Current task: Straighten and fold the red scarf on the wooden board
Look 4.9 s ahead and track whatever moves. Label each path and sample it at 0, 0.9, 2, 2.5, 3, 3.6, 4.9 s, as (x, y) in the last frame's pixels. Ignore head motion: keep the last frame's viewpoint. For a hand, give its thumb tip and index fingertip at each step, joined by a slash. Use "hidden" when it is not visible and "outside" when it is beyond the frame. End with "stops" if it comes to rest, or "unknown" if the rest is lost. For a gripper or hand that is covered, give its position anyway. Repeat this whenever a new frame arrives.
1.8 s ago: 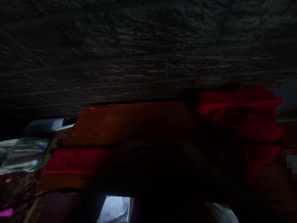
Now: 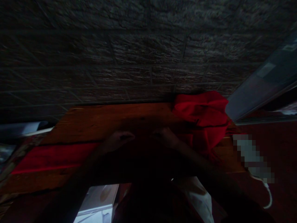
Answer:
red scarf with dark border: (146, 146) (140, 147) stops
left hand: (133, 137)/(135, 139) (116, 141)/(120, 140) (114, 141)/(117, 141) (117, 146)/(118, 143) (117, 144)/(119, 141) (120, 141)/(122, 141) (65, 150)/(67, 148)

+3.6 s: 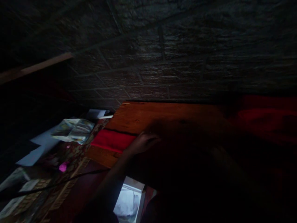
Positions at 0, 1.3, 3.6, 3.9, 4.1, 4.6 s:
red scarf with dark border: (182, 155) (179, 153) (175, 155) (175, 154) (174, 154) (171, 155)
left hand: (159, 140)/(160, 141) (117, 136)/(118, 134) (116, 136)/(117, 137) (116, 135)/(116, 136) (115, 135)/(116, 135) (109, 133)/(106, 136)
right hand: (193, 148)/(190, 147) (192, 148)/(191, 141) (195, 148)/(188, 148) (197, 148)/(188, 146) (196, 149)/(187, 148) (198, 148)/(188, 148)

